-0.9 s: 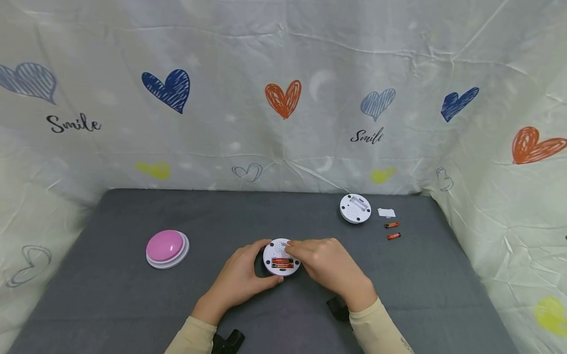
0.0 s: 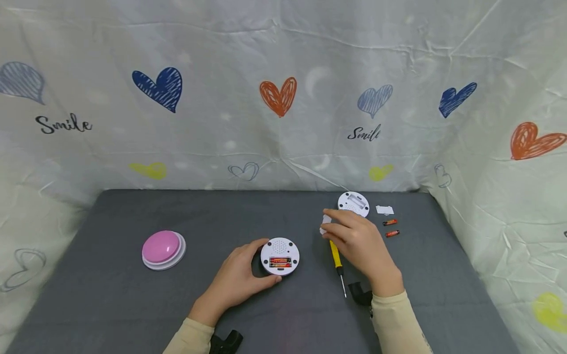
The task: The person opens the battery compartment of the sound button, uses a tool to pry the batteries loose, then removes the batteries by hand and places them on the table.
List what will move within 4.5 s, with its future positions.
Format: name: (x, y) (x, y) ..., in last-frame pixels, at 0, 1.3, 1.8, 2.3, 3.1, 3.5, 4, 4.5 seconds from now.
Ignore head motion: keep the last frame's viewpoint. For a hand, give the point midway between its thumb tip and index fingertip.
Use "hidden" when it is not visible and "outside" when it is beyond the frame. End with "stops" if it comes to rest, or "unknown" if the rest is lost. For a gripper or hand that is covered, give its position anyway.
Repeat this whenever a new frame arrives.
white battery cover: (325, 224) (407, 210) stops
right hand: (305, 230) (390, 213) (387, 211) (386, 213) (387, 206) (369, 214) (322, 235) (310, 247)

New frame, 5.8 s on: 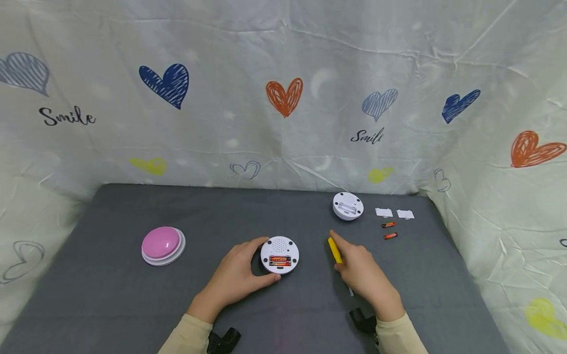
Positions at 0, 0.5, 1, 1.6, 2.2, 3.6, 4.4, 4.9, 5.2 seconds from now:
yellow-handled screwdriver: (338, 257) (334, 245) (330, 242) (320, 245) (320, 247) (325, 244) stops
right hand: (315, 247) (311, 237) (304, 239) (292, 243) (291, 246) (301, 239) (305, 237) stops

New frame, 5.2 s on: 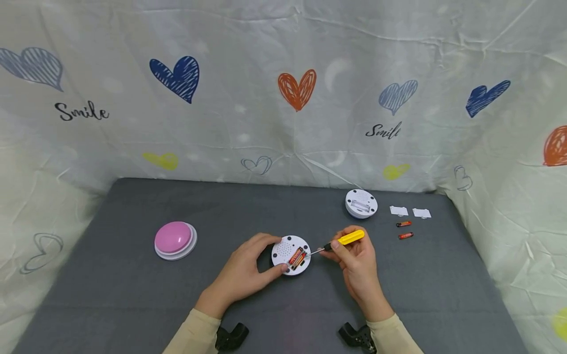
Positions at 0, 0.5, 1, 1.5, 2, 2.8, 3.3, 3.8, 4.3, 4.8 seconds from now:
yellow-handled screwdriver: (340, 242) (339, 243) (338, 246) (332, 251) (330, 252) (340, 246) (343, 245) (353, 241) stops
right hand: (317, 236) (317, 237) (315, 241) (308, 247) (304, 247) (317, 242) (319, 238) (329, 227) (334, 223) (327, 226)

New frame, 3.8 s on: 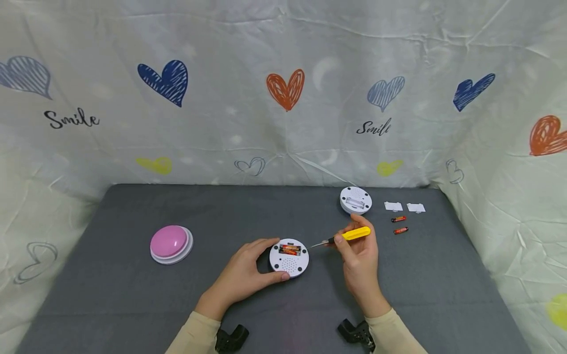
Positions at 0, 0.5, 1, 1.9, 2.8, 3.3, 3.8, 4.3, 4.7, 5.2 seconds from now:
yellow-handled screwdriver: (344, 237) (344, 234) (346, 238) (347, 253) (349, 245) stops
orange and black battery: (290, 248) (290, 248) (290, 248) (290, 248) (290, 248) (290, 248) (297, 256) (299, 260) (302, 260) (306, 262)
right hand: (324, 225) (329, 221) (322, 224) (322, 239) (314, 235) (282, 249) (279, 257) (282, 263) stops

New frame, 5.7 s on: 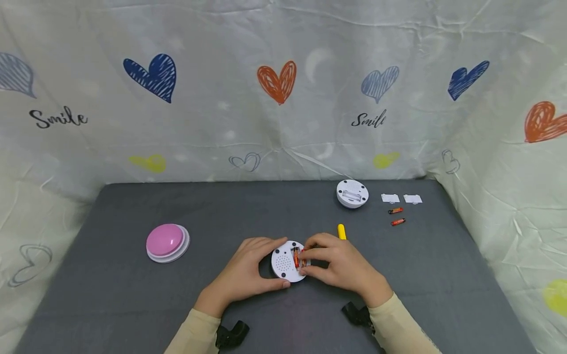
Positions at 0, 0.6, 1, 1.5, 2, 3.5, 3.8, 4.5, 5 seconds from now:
orange and black battery: (304, 260) (309, 257) (334, 230) (392, 210) (416, 212) (415, 209) stops
right hand: (283, 263) (287, 261) (314, 236) (369, 215) (392, 213) (392, 208) (398, 201) (357, 196) (289, 239)

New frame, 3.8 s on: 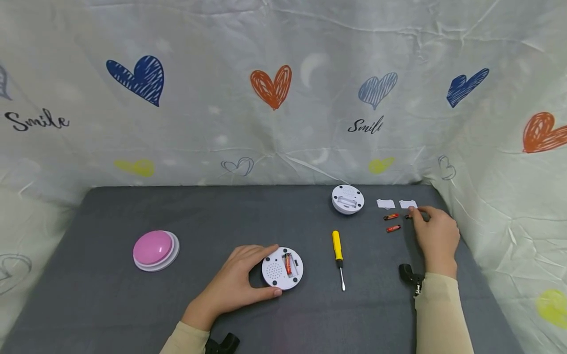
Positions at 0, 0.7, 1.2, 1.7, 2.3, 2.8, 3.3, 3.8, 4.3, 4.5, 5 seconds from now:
orange and black battery: (288, 265) (288, 265) (288, 265) (288, 264) (288, 265) (289, 263) (289, 261) (294, 254) (350, 216) (381, 208) (414, 209)
right hand: (394, 206) (352, 203) (283, 247) (270, 265) (270, 267) (270, 263) (270, 261) (275, 256) (330, 221) (358, 212) (392, 211)

